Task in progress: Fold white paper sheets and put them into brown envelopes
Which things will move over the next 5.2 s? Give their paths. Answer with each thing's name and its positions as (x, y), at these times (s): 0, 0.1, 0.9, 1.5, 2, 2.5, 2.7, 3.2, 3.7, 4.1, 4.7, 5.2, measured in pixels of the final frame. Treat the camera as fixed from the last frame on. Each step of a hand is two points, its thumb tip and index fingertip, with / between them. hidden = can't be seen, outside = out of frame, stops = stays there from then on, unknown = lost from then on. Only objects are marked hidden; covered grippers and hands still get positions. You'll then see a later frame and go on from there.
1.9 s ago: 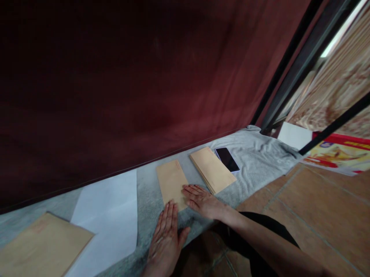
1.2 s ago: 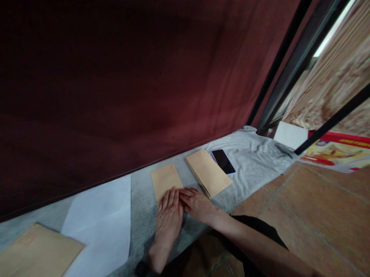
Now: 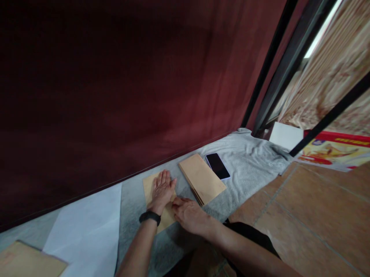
left hand: (174, 181)/(168, 173) (173, 183)/(169, 175) (181, 232)/(172, 212) (175, 240)/(155, 222) (179, 243)/(168, 221) (183, 244)/(174, 220) (188, 245)/(176, 220) (192, 246)/(179, 219) (189, 248)/(171, 222) (175, 240)/(159, 223) (157, 227)/(158, 218) (161, 229)/(154, 221)
right hand: (176, 214)/(174, 214) (175, 215)/(173, 214) (174, 216)/(170, 210) (177, 214)/(176, 199) (172, 225)/(166, 212) (181, 208)/(178, 201) (181, 205)/(180, 207) (182, 212)/(181, 212) (181, 213)/(181, 211) (180, 212)/(182, 208) (173, 214)/(178, 211) (180, 210)/(178, 202)

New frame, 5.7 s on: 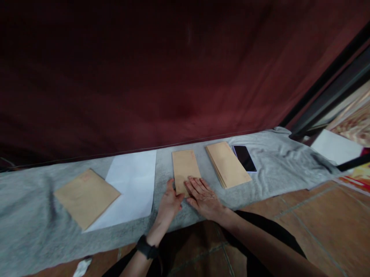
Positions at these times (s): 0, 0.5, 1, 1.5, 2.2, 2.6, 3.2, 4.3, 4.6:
left hand: (183, 194)/(174, 180) (202, 201)/(194, 180) (201, 208)/(189, 184) (202, 212)/(196, 188) (203, 213)/(198, 190) (204, 213)/(199, 189) (204, 215)/(197, 193) (200, 210)/(191, 190) (198, 211)/(189, 191)
right hand: (188, 200)/(186, 184) (193, 201)/(186, 187) (198, 196)/(193, 182) (196, 187)/(195, 177) (190, 174)/(190, 164) (188, 170)/(191, 160) (178, 173)/(177, 165) (185, 181)/(187, 168) (191, 196)/(192, 180)

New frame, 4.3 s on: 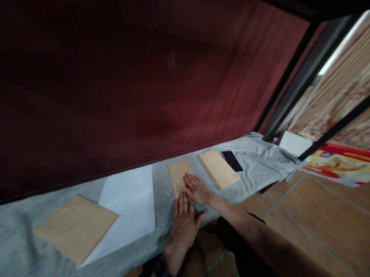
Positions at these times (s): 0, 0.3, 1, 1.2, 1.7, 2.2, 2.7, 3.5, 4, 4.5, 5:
brown envelope: (182, 182) (182, 182) (182, 182) (182, 182) (182, 182) (182, 182) (186, 181) (185, 178) (180, 178) (178, 171) (211, 156)
left hand: (202, 215)/(192, 198) (201, 217)/(189, 199) (198, 192)/(191, 182) (196, 175)/(188, 168) (193, 181)/(191, 173) (196, 219)/(188, 199) (191, 209)/(187, 199) (192, 208)/(188, 195) (184, 198)/(181, 196) (188, 194)/(183, 191) (197, 191)/(193, 188)
right hand: (184, 190)/(184, 178) (192, 203)/(190, 188) (187, 234)/(187, 207) (185, 231)/(187, 204) (192, 220)/(187, 203) (203, 217)/(197, 200) (201, 193)/(200, 193) (196, 195)/(198, 193) (192, 193)/(195, 193) (195, 186)/(197, 187) (226, 166)/(228, 170)

